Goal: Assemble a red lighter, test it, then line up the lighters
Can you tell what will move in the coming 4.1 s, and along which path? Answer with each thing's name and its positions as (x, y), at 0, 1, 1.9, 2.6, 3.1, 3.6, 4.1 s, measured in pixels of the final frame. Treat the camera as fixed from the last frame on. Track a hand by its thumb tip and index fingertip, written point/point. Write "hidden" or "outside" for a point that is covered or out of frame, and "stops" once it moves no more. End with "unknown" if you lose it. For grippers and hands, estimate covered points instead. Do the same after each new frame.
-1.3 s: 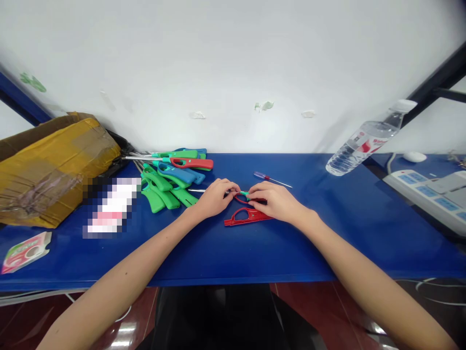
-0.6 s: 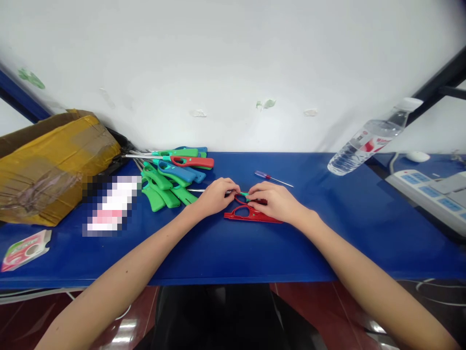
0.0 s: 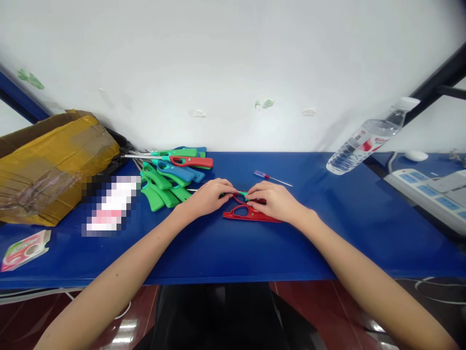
left hand: (231, 195)/(240, 194) (227, 194)/(230, 192) (227, 191)/(228, 192) (227, 189)/(231, 189) (228, 189)/(232, 189) (227, 191)/(232, 191) (229, 192)/(231, 193)

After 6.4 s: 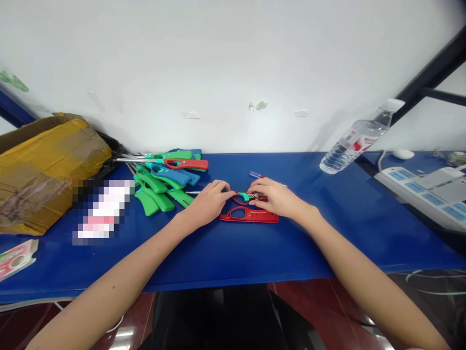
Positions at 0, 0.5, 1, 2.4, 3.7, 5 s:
left hand: (225, 196)/(237, 195) (224, 191)/(229, 191) (224, 194)/(227, 193) stops
right hand: (252, 201)/(247, 197) (251, 201)/(248, 198) (251, 200)/(245, 190) (260, 201)/(254, 194) (238, 205)/(232, 196) (240, 201)/(233, 194)

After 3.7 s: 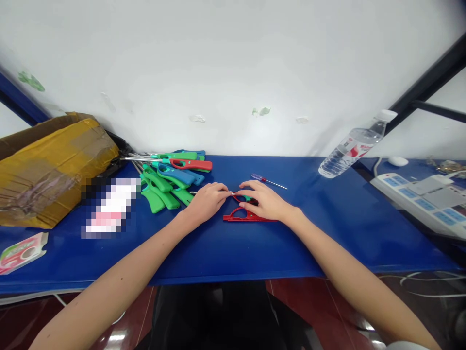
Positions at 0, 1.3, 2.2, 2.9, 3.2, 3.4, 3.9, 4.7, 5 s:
red lighter casing half: (250, 216) (250, 216) (247, 215) (270, 186) (268, 184) (273, 181) (280, 169) (252, 190) (249, 196)
right hand: (241, 204)/(235, 197) (243, 201)/(235, 195) (245, 223)/(243, 215) (263, 170)/(252, 176) (265, 168)/(251, 171) (277, 160)/(257, 166) (286, 155)/(270, 160) (251, 198)/(247, 184) (248, 205)/(242, 192)

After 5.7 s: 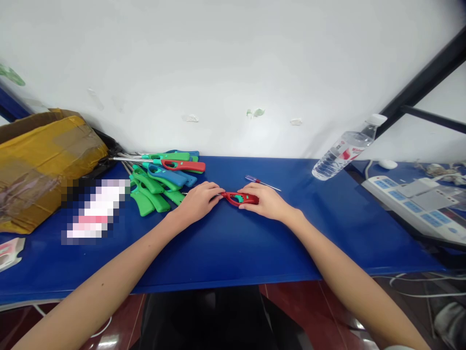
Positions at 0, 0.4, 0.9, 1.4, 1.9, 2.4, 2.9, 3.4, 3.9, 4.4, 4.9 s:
left hand: (222, 196)/(225, 193) (222, 196)/(225, 193) (221, 197)/(225, 196) (221, 196)/(225, 197) (220, 196)/(222, 196) (224, 197)/(227, 191) (226, 195)/(230, 192) (226, 195)/(228, 194) (225, 194)/(227, 191) (215, 197)/(217, 186) (212, 194)/(215, 192)
right hand: (240, 207)/(236, 196) (240, 206)/(235, 197) (238, 208)/(235, 196) (246, 205)/(240, 197) (244, 206)/(243, 200) (247, 199)/(249, 195) (250, 200)/(248, 191) (255, 197)/(250, 192) (258, 196)/(258, 197) (261, 194)/(260, 197) (263, 192)/(259, 196)

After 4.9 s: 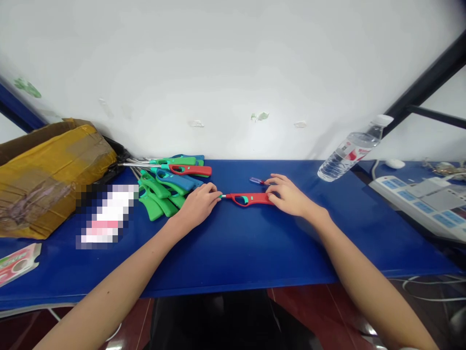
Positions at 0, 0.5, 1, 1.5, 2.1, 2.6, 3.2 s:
left hand: (219, 198)/(222, 196) (220, 198)/(223, 195) (219, 199)/(220, 196) (220, 198)/(222, 196) (222, 199)/(224, 198) (225, 199)/(229, 197) (230, 198)/(231, 200)
right hand: (270, 195)/(266, 198) (253, 203)/(246, 198) (253, 202)/(246, 198) (255, 202)/(248, 197) (253, 204)/(247, 199) stops

